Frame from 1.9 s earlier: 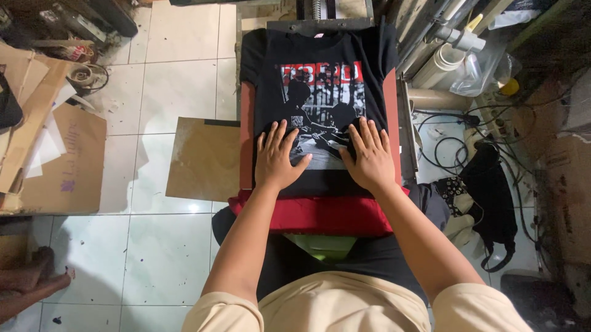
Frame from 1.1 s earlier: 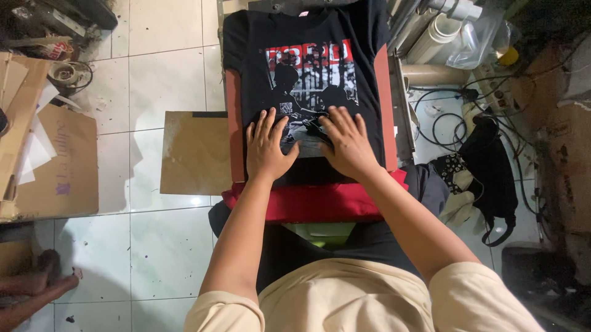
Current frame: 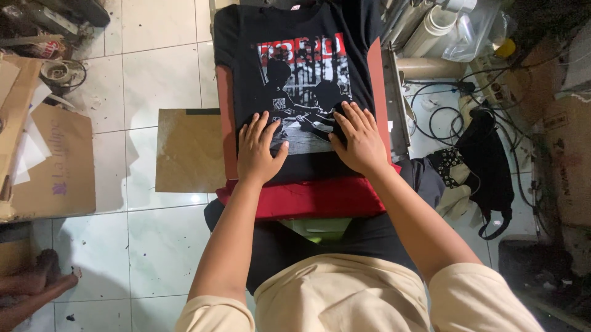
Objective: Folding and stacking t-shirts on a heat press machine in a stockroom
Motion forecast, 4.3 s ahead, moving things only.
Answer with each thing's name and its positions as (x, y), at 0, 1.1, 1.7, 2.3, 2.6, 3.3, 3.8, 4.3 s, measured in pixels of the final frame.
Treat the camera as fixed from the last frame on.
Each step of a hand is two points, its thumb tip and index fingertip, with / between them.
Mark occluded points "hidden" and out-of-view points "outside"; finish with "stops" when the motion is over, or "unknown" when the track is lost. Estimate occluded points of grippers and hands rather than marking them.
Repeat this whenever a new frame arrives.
left hand: (286, 145)/(280, 122) (297, 155)/(277, 123) (298, 155)/(280, 121) (298, 155)/(279, 120) (297, 158)/(279, 121) (292, 156)/(281, 128) (258, 174)/(237, 148) (261, 181)/(237, 149)
right hand: (330, 137)/(335, 114) (329, 136)/(334, 114) (313, 152)/(313, 122) (326, 148)/(328, 120) (327, 149)/(332, 120) (327, 148)/(333, 119) (358, 161)/(371, 133) (363, 168)/(377, 136)

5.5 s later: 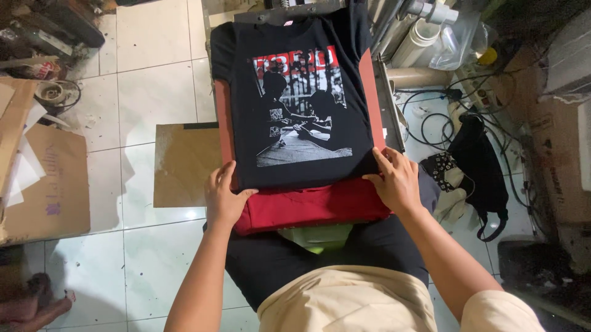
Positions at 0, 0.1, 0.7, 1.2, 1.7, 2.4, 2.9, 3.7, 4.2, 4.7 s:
black printed t-shirt: (298, 104) (298, 101) (296, 61) (297, 55) (298, 51) (329, 214) stops
salmon-red heat press sliding platen: (298, 111) (298, 107) (296, 61) (296, 54) (300, 52) (328, 218) stops
stack of folded red t-shirts: (310, 206) (311, 201) (311, 164) (308, 161) (305, 156) (313, 198) stops
left hand: (258, 191)/(234, 161) (258, 188)/(235, 158) (255, 149)/(232, 121) (258, 145)/(232, 116) (264, 138)/(252, 121) (295, 147)/(283, 128) (302, 169)/(295, 151) unknown
right hand: (363, 179)/(374, 149) (363, 173)/(374, 144) (360, 134)/(368, 103) (355, 134)/(366, 98) (347, 127)/(354, 103) (321, 145)/(332, 118) (336, 170)/(336, 145) unknown

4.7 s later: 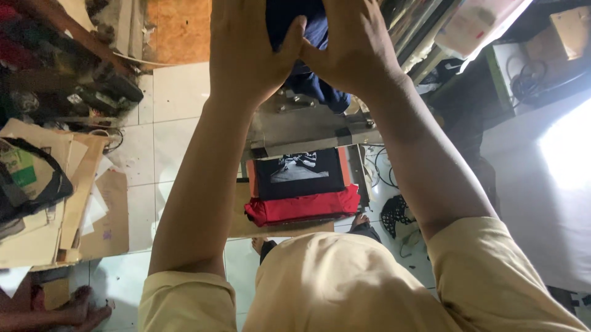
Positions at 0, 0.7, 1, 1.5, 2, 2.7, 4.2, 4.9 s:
heat press lid with blue cloth-wrapped handle: (300, 32) (295, 130) (300, 143) (302, 147) (302, 147) (303, 147) (302, 104) (299, 75)
left hand: (296, 23)/outside (294, 158)/(288, 143) (298, 175)/(295, 163) (298, 178)/(296, 168) (298, 179)/(295, 169) (298, 179)/(296, 169) (303, 123)/(296, 100) (291, 41)/(280, 21)
right hand: (297, 32)/outside (312, 157)/(310, 144) (315, 175)/(314, 165) (312, 170)/(311, 168) (312, 169)/(310, 169) (312, 169)/(310, 169) (320, 126)/(319, 98) (316, 41)/(317, 7)

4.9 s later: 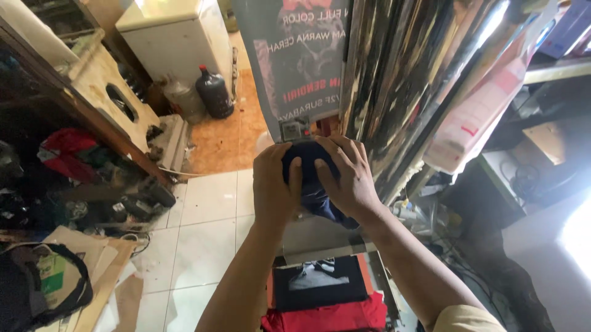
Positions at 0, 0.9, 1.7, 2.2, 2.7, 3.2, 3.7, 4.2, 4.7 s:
black printed t-shirt: (319, 279) (319, 279) (319, 279) (325, 236) (322, 257) (325, 262) (326, 256) (327, 266) (332, 279)
salmon-red heat press sliding platen: (320, 281) (320, 281) (320, 281) (321, 230) (318, 242) (318, 246) (317, 242) stops
heat press lid with blue cloth-wrapped handle: (309, 173) (307, 153) hidden hidden hidden hidden hidden hidden hidden
stack of folded red t-shirts: (323, 316) (323, 316) (323, 316) (331, 290) (326, 312) (330, 321) (329, 320) (324, 322) (324, 322)
left hand: (298, 160)/(290, 145) (291, 177)/(267, 149) (316, 266)/(312, 247) (271, 250)/(251, 245) (271, 271)/(252, 268) (272, 282)/(250, 280) (272, 286)/(251, 283) (269, 257)/(264, 259) (268, 270)/(262, 258)
right hand: (319, 161)/(318, 137) (331, 172)/(338, 147) (334, 267)/(332, 252) (364, 238)/(373, 236) (366, 259)/(375, 255) (368, 271)/(378, 269) (368, 276)/(380, 268) (367, 250)/(374, 252) (372, 261)/(374, 251)

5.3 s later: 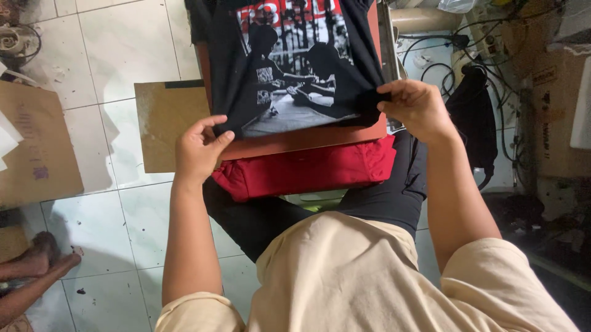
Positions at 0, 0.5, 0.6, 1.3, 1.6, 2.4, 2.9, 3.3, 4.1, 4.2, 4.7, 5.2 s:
black printed t-shirt: (292, 63) (296, 72) (296, 69) (295, 70) (297, 72) (297, 71) (292, 58) (296, 81) (297, 87) (296, 90) (296, 95) (297, 100)
left hand: (234, 136)/(226, 120) (238, 137)/(227, 117) (232, 133)/(220, 116) (230, 140)/(234, 135) (234, 146)/(238, 137) (231, 105)/(221, 99) (213, 96)/(208, 78) (226, 134)/(230, 132) (252, 105)/(252, 87) (245, 100)/(246, 88) (245, 105)/(243, 103) (240, 112)/(241, 91)
right hand: (379, 109)/(382, 89) (379, 116)/(380, 95) (379, 115)/(383, 94) (377, 120)/(375, 116) (378, 124)/(375, 121) (367, 85)/(372, 76) (382, 68)/(381, 45) (373, 121)/(369, 111) (351, 98)/(354, 80) (353, 97)/(355, 86) (347, 87)/(356, 85) (361, 98)/(357, 84)

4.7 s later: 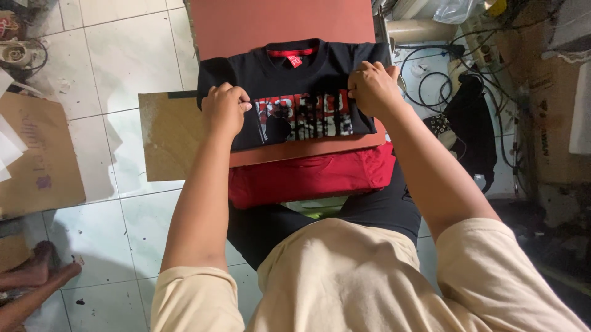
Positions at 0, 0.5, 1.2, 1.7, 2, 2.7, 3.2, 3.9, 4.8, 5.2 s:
black printed t-shirt: (297, 96) (298, 100) (298, 102) (298, 104) (300, 130) (302, 141) (304, 141) (302, 149) (302, 156) (302, 156)
left hand: (247, 106)/(245, 103) (242, 112)/(243, 91) (228, 133)/(233, 121) (221, 117)/(218, 110) (226, 127)/(220, 121) (232, 133)/(220, 136) (290, 143)/(291, 136) (272, 158)/(262, 135) (274, 126)/(265, 111) (264, 127)/(258, 115)
right hand: (347, 88)/(356, 86) (361, 99)/(357, 85) (362, 105)/(362, 102) (380, 97)/(381, 90) (377, 113)/(372, 108) (368, 125)/(377, 115) (322, 139)/(325, 132) (337, 151)/(338, 130) (320, 120)/(323, 105) (317, 124)/(321, 100)

